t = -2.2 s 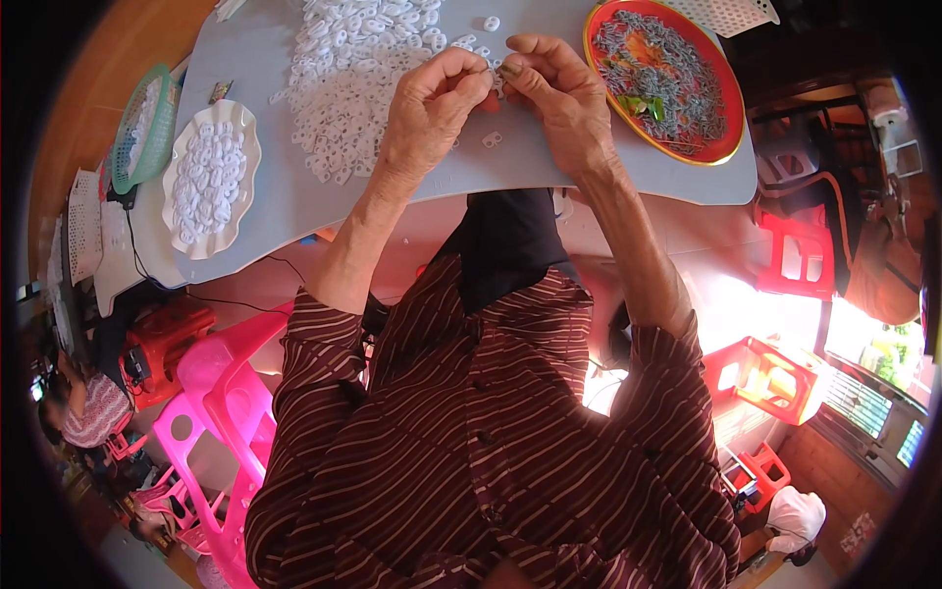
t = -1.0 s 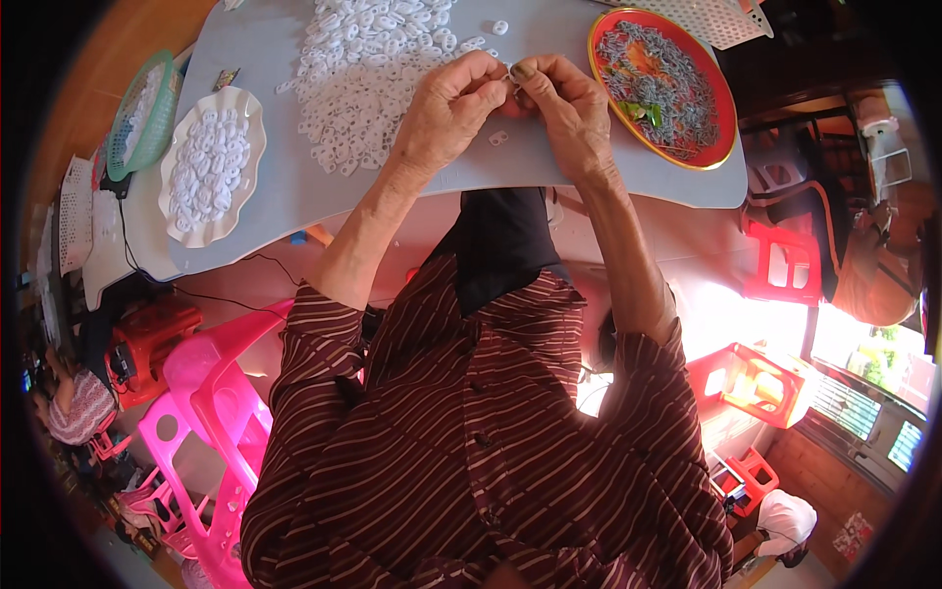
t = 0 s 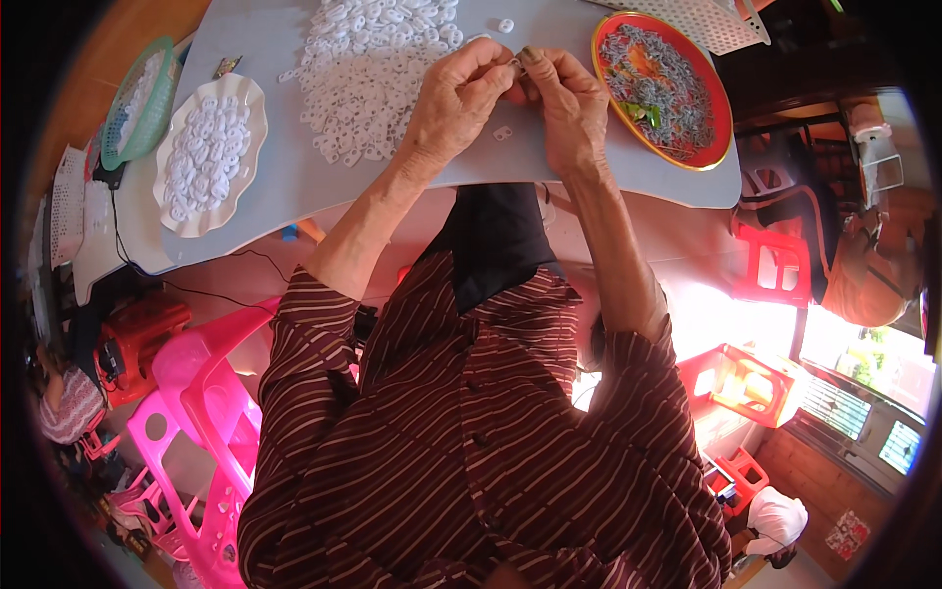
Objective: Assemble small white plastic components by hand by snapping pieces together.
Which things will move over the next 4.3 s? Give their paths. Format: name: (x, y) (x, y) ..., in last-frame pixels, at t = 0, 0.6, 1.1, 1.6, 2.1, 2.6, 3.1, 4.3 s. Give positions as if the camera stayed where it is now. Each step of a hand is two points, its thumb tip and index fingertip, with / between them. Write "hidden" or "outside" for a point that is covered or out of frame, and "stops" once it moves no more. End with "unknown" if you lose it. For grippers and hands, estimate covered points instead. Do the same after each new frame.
flat white plastic plate with holes: (517, 65) (545, 68) (542, 67) (538, 63) (542, 65) (539, 66) (535, 63) (520, 82)
small metal pin: (517, 60) (544, 65) (541, 64) (538, 61) hidden hidden hidden hidden
white oval plastic cap: (506, 25) (507, 22) (519, 35) (518, 57) (535, 61) (543, 49) (541, 49) (524, 79)
left hand: (511, 68)/(510, 70) (511, 25)/(497, 15) (505, 33)/(510, 29) (508, 50)/(513, 43) (518, 59)/(524, 52) (530, 48)/(533, 45) (526, 44)/(526, 42) (511, 67)/(502, 75)
right hand: (530, 56)/(518, 63) (552, 67)/(541, 72) (552, 72)/(538, 70) (542, 74)/(535, 67) (554, 69)/(547, 64) (552, 70)/(542, 63) (546, 70)/(546, 55) (506, 90)/(520, 73)

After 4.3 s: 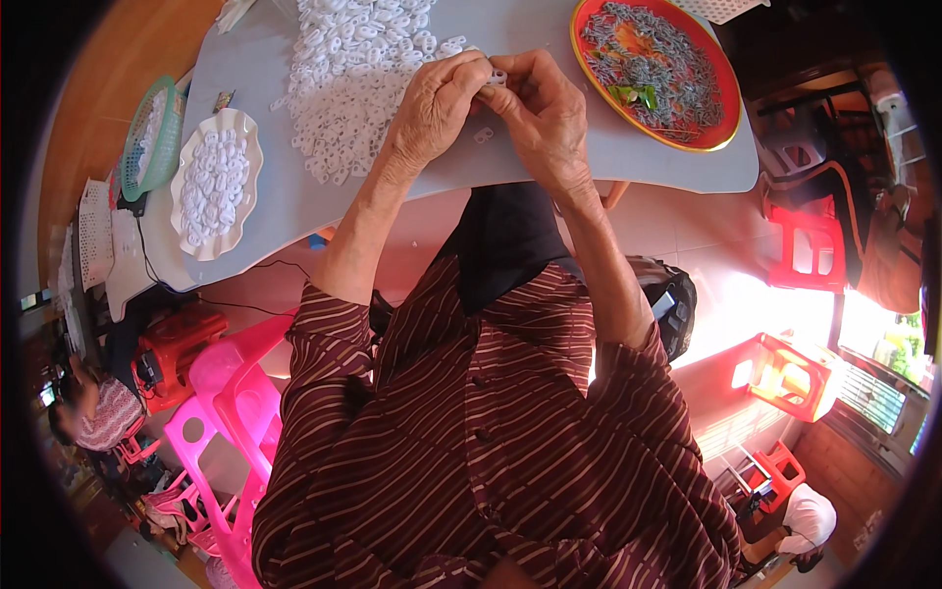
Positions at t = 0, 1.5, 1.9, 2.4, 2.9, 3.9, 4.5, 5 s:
flat white plastic plate with holes: hidden hidden hidden (459, 49) (456, 60) (468, 67) stops
left hand: (482, 67)/(478, 75) (369, 47)/(405, 55) (386, 45)/(414, 53) (446, 52)/(454, 51) (450, 64)/(462, 72) (458, 67)/(471, 69) stops
right hand: (483, 90)/(496, 71) (479, 16)/(470, 12) (469, 38)/(462, 33) (470, 46)/(465, 46) (545, 19)/(541, 14) (638, 38)/(638, 35) (631, 41)/(631, 42) (635, 35)/(639, 34)

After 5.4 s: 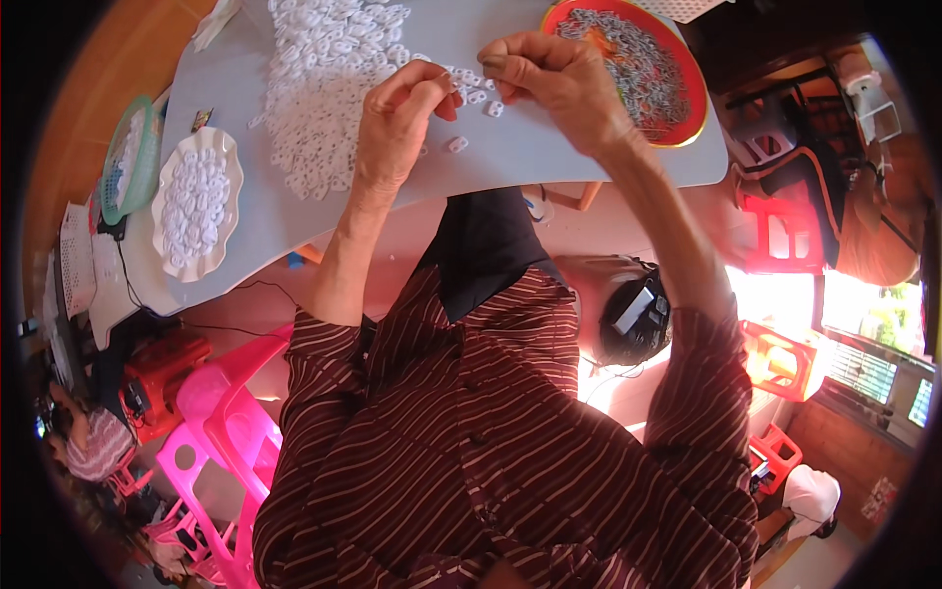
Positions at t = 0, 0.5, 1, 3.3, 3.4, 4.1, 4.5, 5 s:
flat white plastic plate with holes: (450, 78) (458, 77) (463, 86) (482, 74) (481, 75) (475, 78) stops
small metal pin: (480, 62) (465, 74) (467, 81) (481, 71) (480, 71) (475, 74) hidden hidden
white oval plastic cap: hidden hidden hidden (438, 42) (444, 49) (463, 77) stops
left hand: (444, 79)/(454, 92) (451, 87)/(451, 90) (458, 88)/(456, 96) (429, 53)/(437, 44) (434, 56)/(441, 51) (451, 76)/(467, 72) (453, 74)/(465, 70) (451, 57)/(466, 66)
right hand: (496, 59)/(486, 58) (480, 71)/(474, 55) (479, 75)/(476, 59) (491, 80)/(485, 81) (492, 79)/(486, 79) (487, 76)/(480, 75) (488, 77)/(481, 74) (480, 82)/(483, 67)

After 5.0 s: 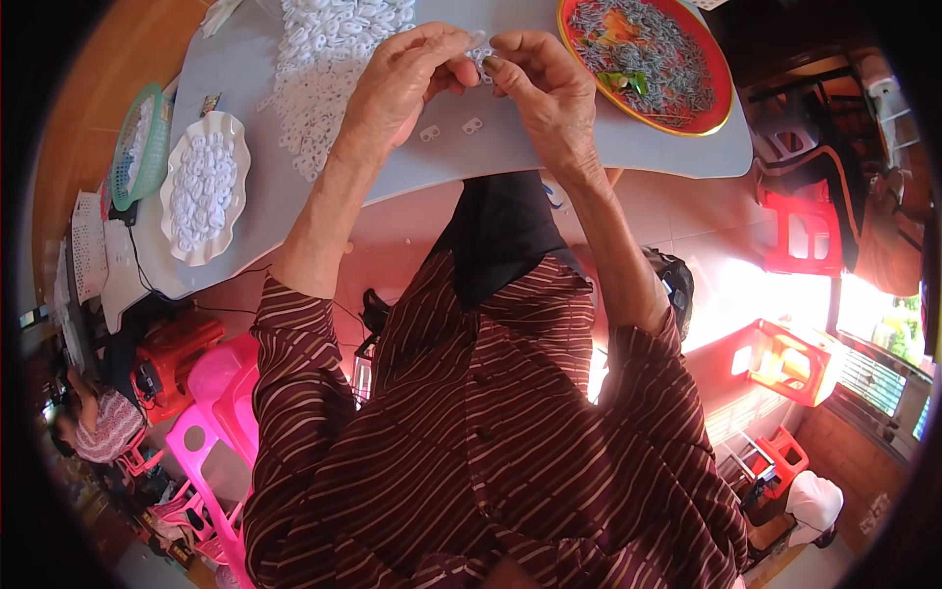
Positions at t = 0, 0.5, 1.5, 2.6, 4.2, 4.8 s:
white oval plastic cap: (478, 53) (480, 54) (479, 62) (477, 77) hidden hidden
left hand: (462, 37)/(478, 46) (467, 42)/(468, 66) (465, 50)/(462, 72) (464, 67)/(459, 89) (402, 80)/(425, 100) (411, 77)/(435, 97)
right hand: (493, 62)/(496, 47) (492, 68)/(497, 43) (472, 82)/(480, 51) (478, 83)/(484, 76) (456, 23)/(446, 18) (412, 25)/(413, 23)

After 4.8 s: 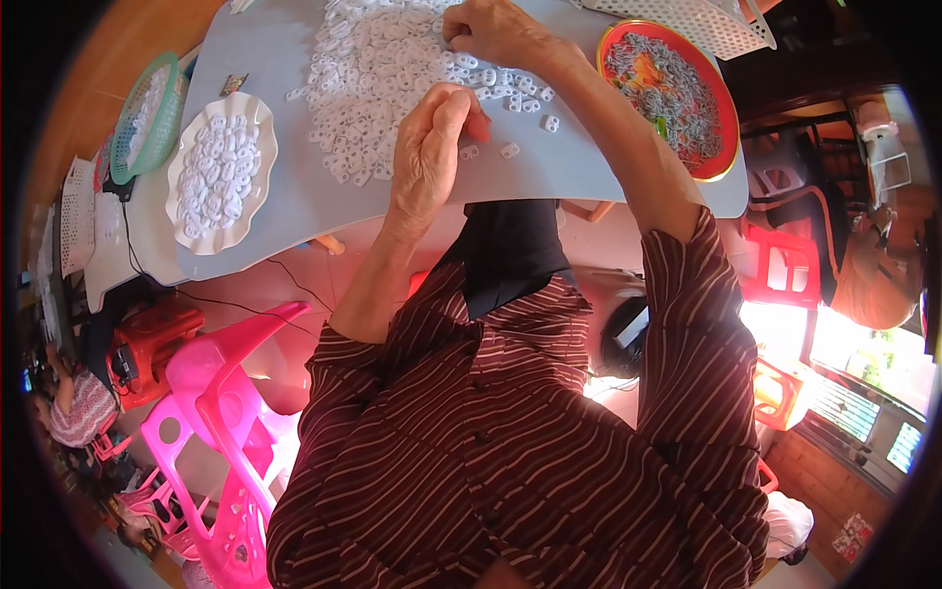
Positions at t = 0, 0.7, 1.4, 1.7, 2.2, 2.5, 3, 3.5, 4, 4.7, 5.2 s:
flat white plastic plate with holes: hidden hidden (473, 72) (487, 74) (470, 82) (482, 86) (496, 93) (505, 102) stops
small metal pin: hidden hidden hidden hidden hidden hidden (604, 64) (513, 90) (511, 98) stops
left hand: (458, 94)/(475, 116) (463, 92)/(479, 114) (473, 75)/(473, 74) (479, 75)/(481, 72) (468, 77)/(478, 82) (474, 85)/(483, 87) (495, 98)/(499, 104) (494, 102)/(498, 102) (498, 107)/(499, 107) (506, 113)/(506, 112) (502, 108)/(510, 106)
right hand: (451, 39)/(450, 36) (480, 50)/(468, 44) (481, 62)/(472, 58) (505, 58)/(493, 59) (628, 56)/(626, 51) (642, 75)/(641, 69) (615, 62)/(621, 69) (521, 92)/(513, 83) (520, 99)/(519, 75) (519, 98)/(512, 101) (526, 92)/(513, 98)

